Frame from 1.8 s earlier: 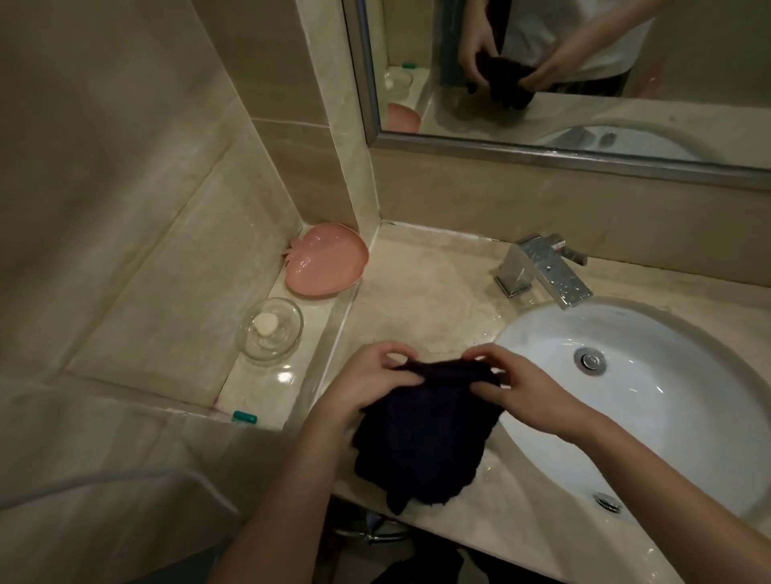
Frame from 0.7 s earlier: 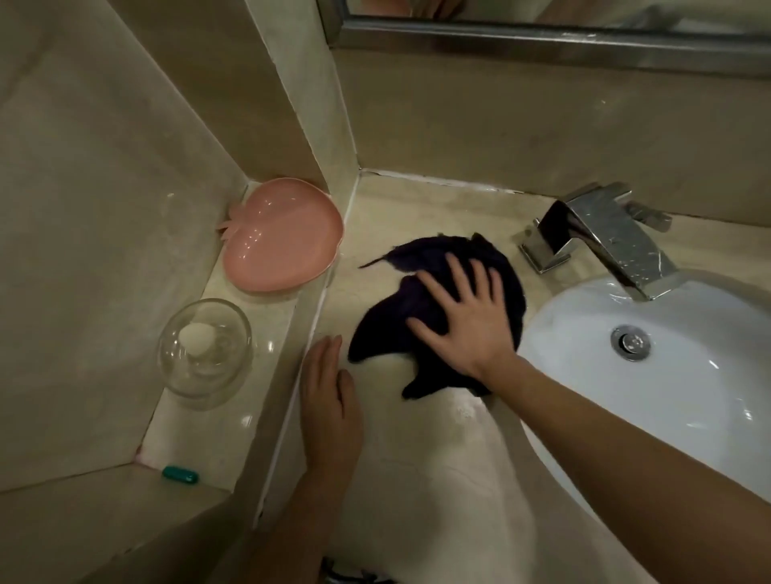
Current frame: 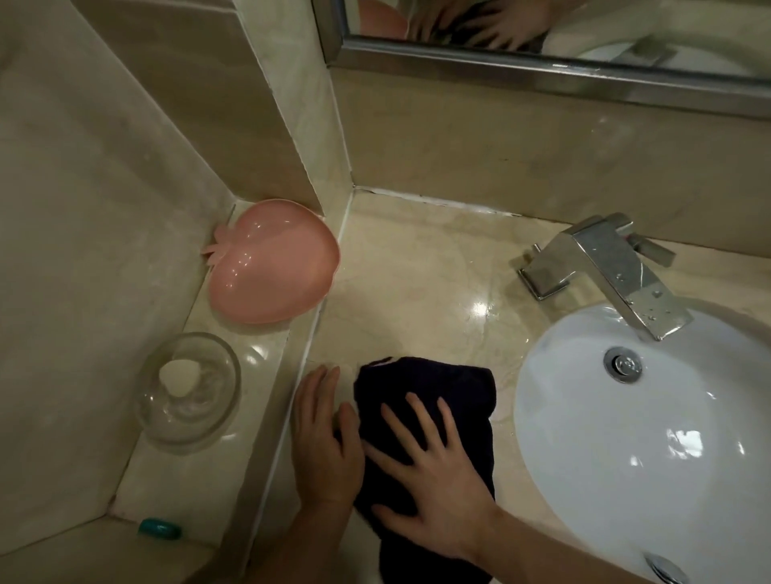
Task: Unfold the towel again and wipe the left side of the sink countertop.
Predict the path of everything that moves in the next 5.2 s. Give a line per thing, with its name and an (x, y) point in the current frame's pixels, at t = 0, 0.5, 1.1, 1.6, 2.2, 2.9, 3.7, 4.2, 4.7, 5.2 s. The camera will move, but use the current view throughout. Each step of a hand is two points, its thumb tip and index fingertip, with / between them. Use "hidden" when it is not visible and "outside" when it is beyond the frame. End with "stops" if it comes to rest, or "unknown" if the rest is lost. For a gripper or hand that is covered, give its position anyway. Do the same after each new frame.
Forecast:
dark purple towel: (428, 452) (381, 312) (415, 286) (364, 318) (399, 236) (363, 333) (391, 406) (402, 413) (441, 400) (327, 513)
left hand: (340, 401)/(336, 369) (341, 392)/(333, 368) (334, 400)/(331, 370) (336, 401)/(334, 375) (335, 403)/(334, 375) (337, 403)/(331, 378) (336, 408)/(335, 376) (338, 405)/(336, 377) (342, 402)/(337, 373) (300, 506)/(309, 460)
right hand: (376, 505)/(362, 439) (336, 313)/(352, 271) (379, 280)/(393, 239) (373, 341)/(371, 285) (385, 260)/(391, 230) (350, 360)/(343, 320) (373, 409)/(369, 373) (378, 429)/(393, 379) (425, 401)/(435, 368) (312, 529)/(317, 477)

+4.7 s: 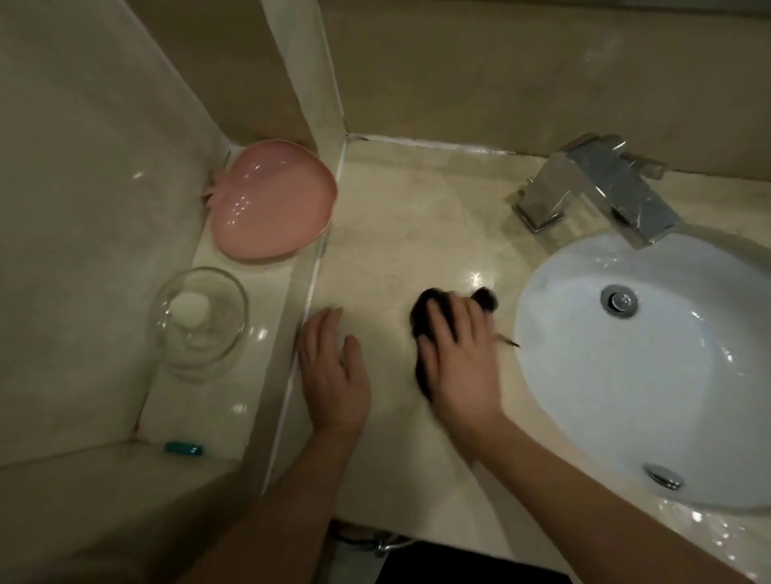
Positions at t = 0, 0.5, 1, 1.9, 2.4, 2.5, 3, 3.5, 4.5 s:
dark purple towel: (443, 331) (340, 440) (438, 432) (551, 482) (587, 508) (588, 491) (659, 536) outside outside
left hand: (348, 335)/(342, 313) (314, 430)/(320, 393) (393, 466)/(394, 426) (471, 445)/(473, 416) (466, 444)/(467, 413) (466, 444)/(469, 414) (461, 447)/(470, 417) (590, 480)/(597, 448) (671, 484)/(669, 459)
right hand: (428, 332)/(436, 303) (326, 454)/(328, 409) (428, 439)/(435, 400) (541, 490)/(541, 449) (568, 524)/(570, 473) (584, 492)/(588, 448) (647, 543)/(652, 495) outside outside

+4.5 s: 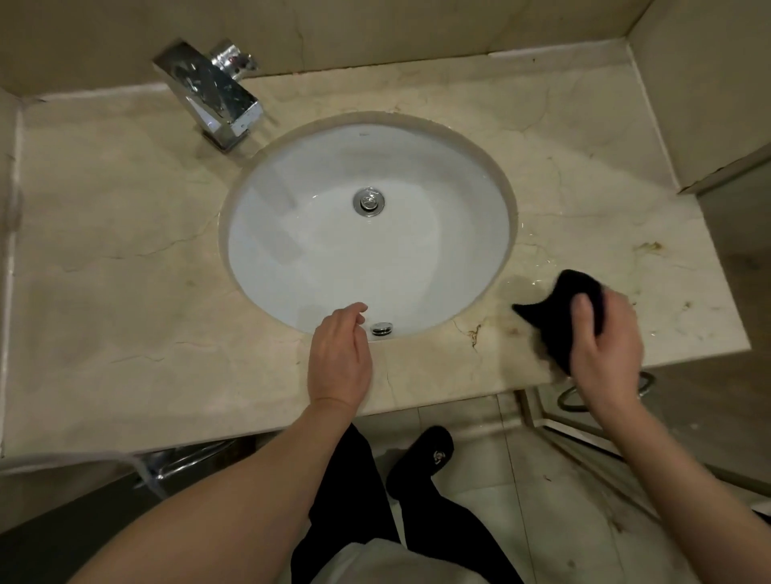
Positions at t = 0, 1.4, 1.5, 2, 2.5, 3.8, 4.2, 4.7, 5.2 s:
dark purple towel: (564, 315) (628, 296) (690, 281) (609, 270) (503, 235) (689, 247) (624, 210) (580, 147) (540, 131)
left hand: (351, 327)/(364, 310) (450, 307)/(463, 306) (458, 307)/(469, 311) (455, 306)/(463, 311) (451, 301)/(455, 299) (466, 287)/(473, 303) (499, 252)/(504, 268) (502, 249)/(509, 265) (500, 255)/(511, 263)
right hand: (581, 301)/(580, 291) (656, 274)/(648, 266) (722, 260)/(712, 253) (602, 279)/(617, 258) (506, 217)/(497, 215) (703, 232)/(707, 217) (615, 217)/(624, 197) (588, 123)/(583, 111) (538, 140)/(540, 122)

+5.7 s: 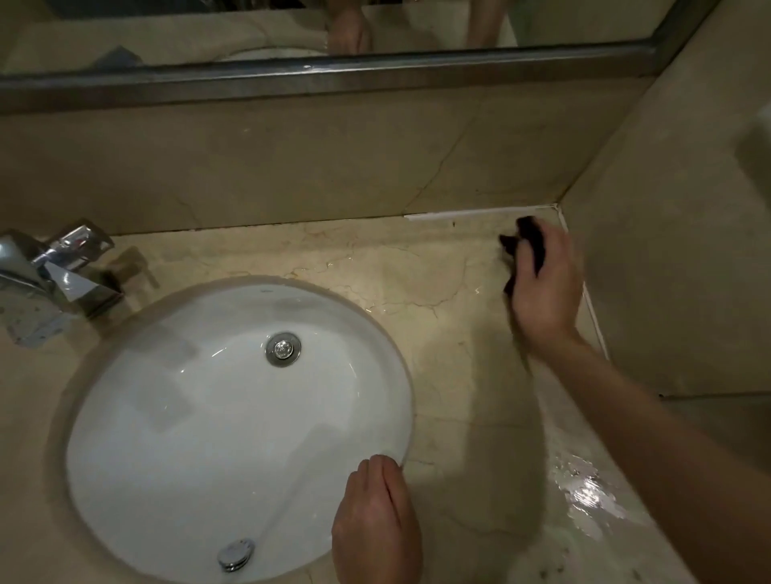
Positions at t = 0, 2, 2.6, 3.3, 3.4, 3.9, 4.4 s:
dark purple towel: (524, 250) (367, 256) (232, 249) (179, 282) (197, 259) (42, 404) outside
left hand: (383, 486)/(399, 488) (322, 442)/(328, 444) (43, 418)/(23, 395) (39, 418)/(25, 399) (40, 418)/(25, 400) outside/(18, 394) outside
right hand: (527, 243)/(532, 221) (360, 259)/(371, 235) (225, 256)/(227, 234) (172, 275)/(168, 261) (189, 250)/(193, 237) (25, 397)/(28, 368) (72, 400)/(47, 395)

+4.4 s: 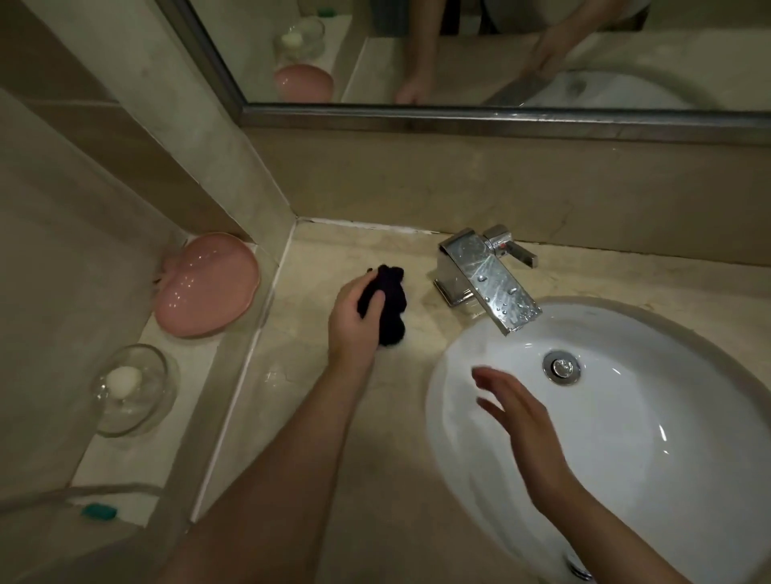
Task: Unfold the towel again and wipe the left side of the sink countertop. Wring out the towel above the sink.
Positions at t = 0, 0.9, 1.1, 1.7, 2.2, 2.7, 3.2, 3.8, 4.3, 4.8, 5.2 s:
dark purple towel: (384, 303) (385, 370) (327, 351) (460, 500) (266, 469) (433, 470) (641, 549) (711, 533) (669, 512) (697, 542) (655, 469)
left hand: (379, 293)/(374, 272) (353, 358)/(358, 328) (348, 360)/(325, 326) (479, 493)/(475, 487) (281, 471)/(266, 443) (479, 486)/(480, 468) (689, 550)/(638, 493) (723, 578)/(697, 504) outside/(725, 484) outside (650, 482)/(636, 453)
right hand: (496, 384)/(471, 373) (566, 506)/(539, 506) (566, 523)/(538, 523) (551, 536)/(525, 540) (571, 567)/(548, 571) (597, 561)/(569, 563) (620, 564)/(606, 476) (753, 553)/(714, 501) outside/(680, 504) (707, 516)/(676, 463) (684, 471)/(660, 438)

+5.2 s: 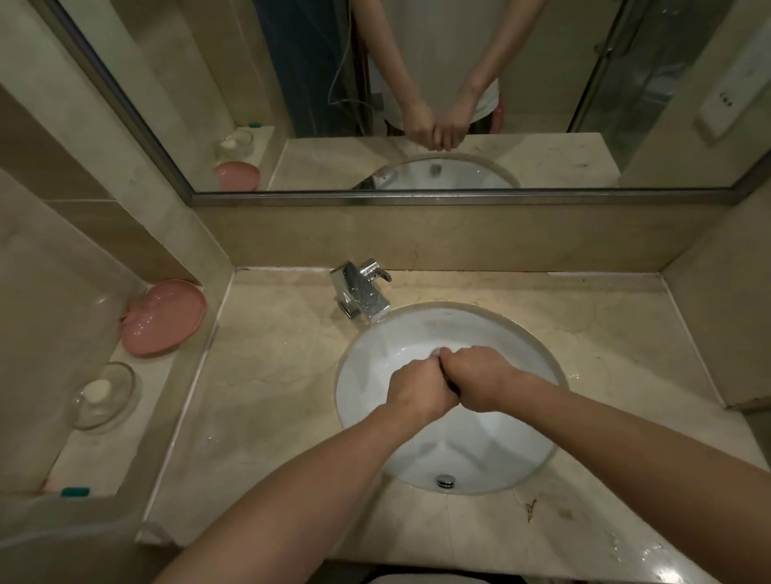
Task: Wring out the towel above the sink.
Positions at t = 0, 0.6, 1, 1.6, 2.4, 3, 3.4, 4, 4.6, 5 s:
dark purple towel: (451, 383) (459, 411) (461, 416) (454, 401) (468, 429) (444, 423) (334, 402) (293, 407) (286, 393) (274, 422)
left hand: (446, 390)/(443, 378) (481, 445)/(465, 429) (476, 439)/(467, 433) (462, 424)/(458, 408) (478, 451)/(464, 446) (452, 450)/(440, 439) (332, 390)/(332, 382) (259, 399)/(271, 395) (257, 381)/(260, 369) (277, 401)/(278, 392)
right hand: (462, 379)/(453, 366) (478, 400)/(451, 373) (498, 416)/(485, 403) (468, 402)/(459, 392) (489, 429)/(473, 415) (453, 429)/(449, 422) (336, 412)/(342, 407) (301, 362)/(297, 368) (267, 394)/(281, 378) (278, 380)/(280, 368)

